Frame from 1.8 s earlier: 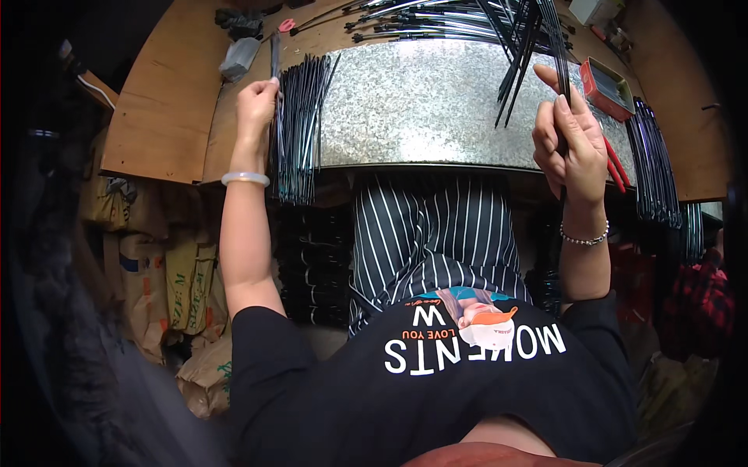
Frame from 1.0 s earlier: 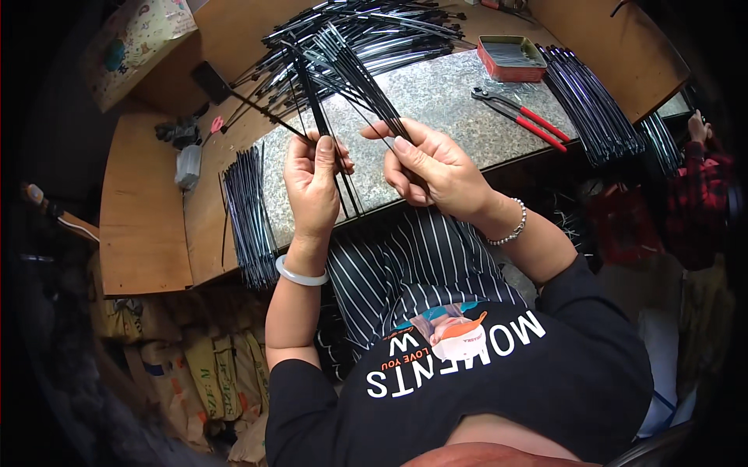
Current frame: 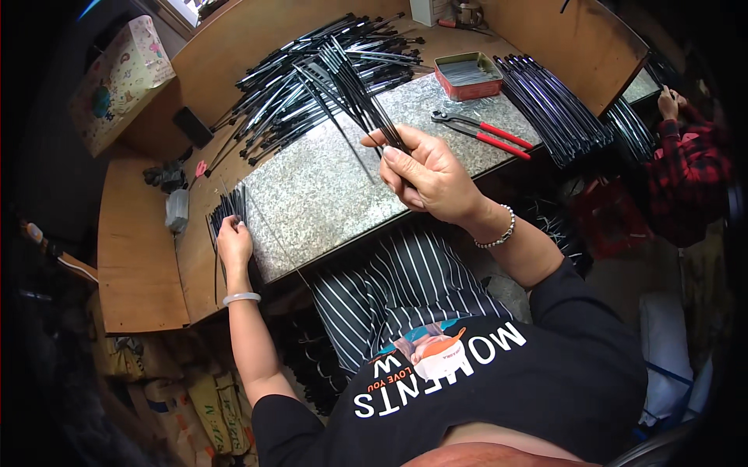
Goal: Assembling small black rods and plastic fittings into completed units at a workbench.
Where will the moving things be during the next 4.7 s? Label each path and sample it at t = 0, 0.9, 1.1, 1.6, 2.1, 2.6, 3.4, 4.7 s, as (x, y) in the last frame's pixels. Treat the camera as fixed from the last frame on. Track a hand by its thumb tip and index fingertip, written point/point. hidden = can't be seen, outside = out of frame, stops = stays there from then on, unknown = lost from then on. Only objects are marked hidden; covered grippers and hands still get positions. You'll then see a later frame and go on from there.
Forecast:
bundle of black umbrella ribs: (365, 99) (398, 169) (400, 173) (401, 173) (405, 173) stops
left hand: (241, 224)/(228, 216) (381, 119)/(388, 119) (392, 146)/(390, 141) (386, 160)/(386, 149) (397, 170)/(416, 166) (396, 179)/(427, 159) (410, 172)/(438, 158) (403, 175)/(432, 161)
right hand: (387, 146)/(362, 141) (440, 223)/(439, 220) (449, 214)/(452, 212) (387, 172)/(383, 159) (392, 176)/(380, 159) (451, 77)/(450, 70) (464, 70)/(465, 64) (434, 151)/(429, 149)

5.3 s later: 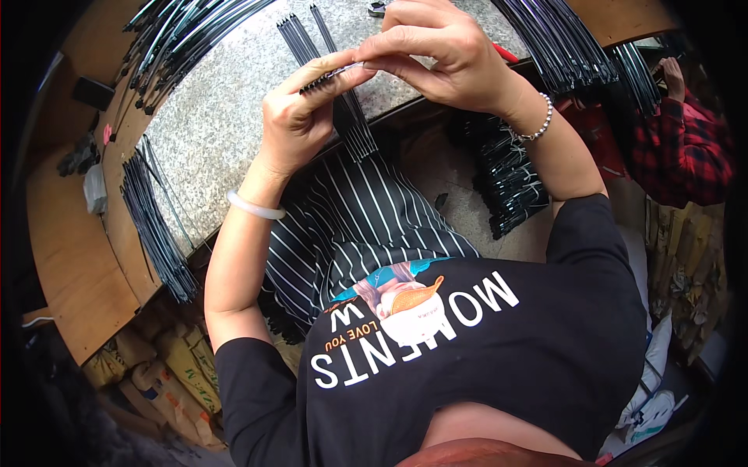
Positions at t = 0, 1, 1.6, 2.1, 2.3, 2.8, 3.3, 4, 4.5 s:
bundle of black umbrella ribs: (333, 91) (332, 93) (333, 88) (333, 94) (327, 87) (346, 103) (277, 99) (255, 176) (282, 168)
thin silver wire: (348, 68) (387, 135) hidden hidden hidden hidden hidden hidden hidden
left hand: (325, 92)/(370, 70) (330, 95)/(359, 77) (342, 83)/(377, 67) (343, 88)/(378, 76) (337, 86)/(369, 72) (361, 120)/(394, 104) (225, 60)/(209, 24) (201, 112)/(134, 72) (201, 111)/(161, 86)
right hand: (372, 57)/(361, 48) (347, 87)/(333, 71) outside outside outside (364, 164)/(351, 149) (391, 174)/(384, 170) (343, 230)/(286, 217) (362, 171)/(314, 176)

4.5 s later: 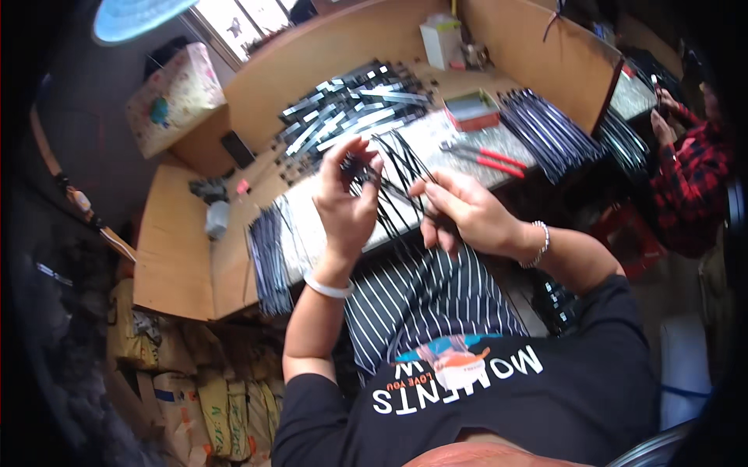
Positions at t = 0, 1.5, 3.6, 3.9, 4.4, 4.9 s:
bundle of black umbrella ribs: (400, 187) (405, 149) (424, 184) stops
left hand: (373, 161)/(362, 146) (371, 112)/(389, 109) (425, 189)/(452, 170) stops
right hand: (428, 185)/(411, 194) (457, 186)/(444, 194) (471, 111)/(472, 108) (455, 133)/(449, 127) (459, 170)/(449, 163) (456, 168)/(445, 161)

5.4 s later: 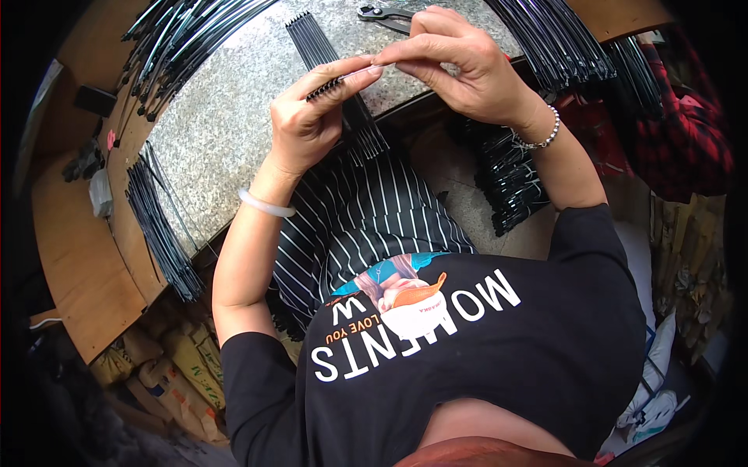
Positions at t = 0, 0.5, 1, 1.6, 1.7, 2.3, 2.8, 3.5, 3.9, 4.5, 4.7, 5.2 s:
bundle of black umbrella ribs: (337, 91) (337, 91) (339, 92) (340, 92) (340, 92) (340, 92) (338, 93) (339, 96) (339, 95) (348, 98) (355, 111) (349, 179)
thin silver wire: (365, 67) (363, 68) (354, 82) (346, 91) (341, 93) (334, 92) (331, 91) (327, 96) (329, 95) (394, 144) (411, 159) (384, 239)
left hand: (333, 92)/(381, 70) (334, 91)/(382, 69) (336, 97)/(382, 78) (347, 99)/(381, 83) (348, 101)/(373, 86) (363, 99)/(374, 87) unknown
right hand: (401, 73)/(387, 65) (398, 63)/(383, 61) (401, 65)/(369, 56) (389, 82)/(355, 76) (378, 90)/(346, 81) (379, 87)/(349, 79) (378, 81)/(345, 75) (367, 92)/(337, 82) (362, 94)/(333, 83) outside outside outside

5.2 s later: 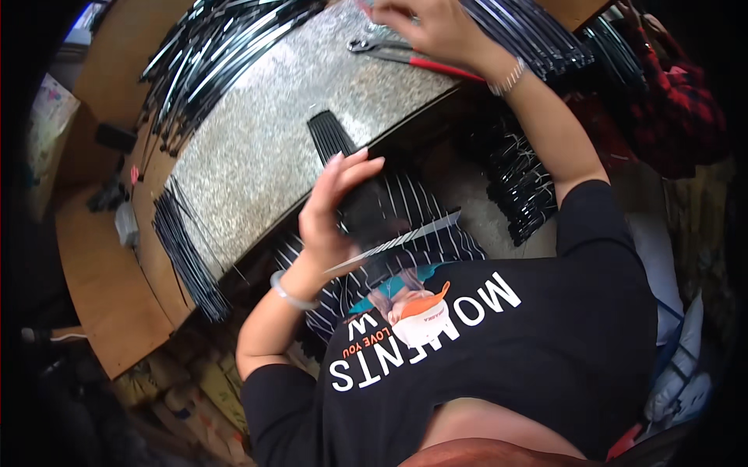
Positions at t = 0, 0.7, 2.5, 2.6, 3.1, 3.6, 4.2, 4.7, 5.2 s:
bundle of black umbrella ribs: (356, 193) (328, 236) (330, 238) (331, 239) (329, 241) (333, 243) (339, 247) (340, 247) (336, 216)
thin silver wire: (392, 243) (306, 338) (308, 338) (309, 338) (306, 341) (309, 343) (314, 346) (313, 345) (310, 258)
thin silver wire: hidden (369, 130) hidden (367, 134) (364, 135) (366, 143) stops
left hand: (397, 227)/(368, 164) (358, 284)/(347, 228) (357, 288)/(349, 232) (356, 289)/(349, 233) (357, 297)/(348, 234) unknown
right hand: (388, 23)/(384, 14) (392, 135)/(382, 127) unknown

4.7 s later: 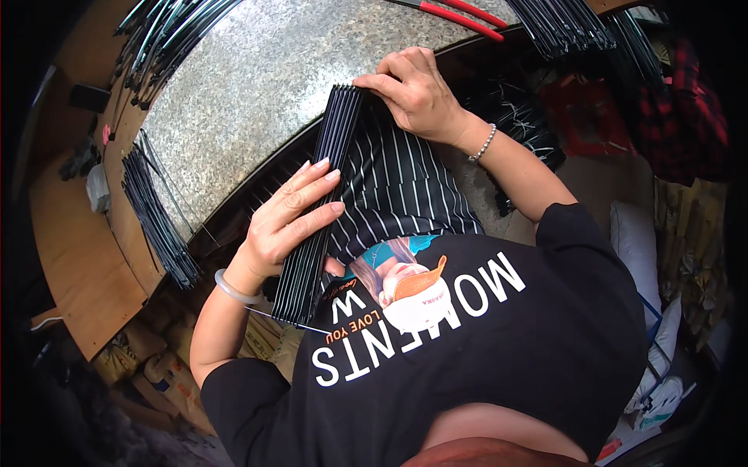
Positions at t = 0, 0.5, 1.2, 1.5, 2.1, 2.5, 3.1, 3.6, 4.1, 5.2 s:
bundle of black umbrella ribs: (320, 204) (317, 167) (315, 88) (341, 27) (327, 49) (316, 68) (266, 154) (259, 148) (215, 172) (222, 169)
thin silver wire: (289, 321) (284, 219) outside outside (289, 8) (288, 7) (180, 104) (184, 101) (146, 130) (162, 126)
metal shaft with black plastic fittings: hidden hidden hidden hidden (192, 31) (50, 158) (151, 237) (166, 235) (187, 234) (197, 208)
right hand: (379, 88)/(360, 81) (389, 90)/(364, 83) (347, 170)/(308, 132) (328, 66)/(320, 81) (321, 75)/(318, 87) (308, 108)/(296, 106) (266, 198)/(248, 191) (250, 196)/(250, 194) (217, 204)/(231, 199) (213, 192)/(226, 170)

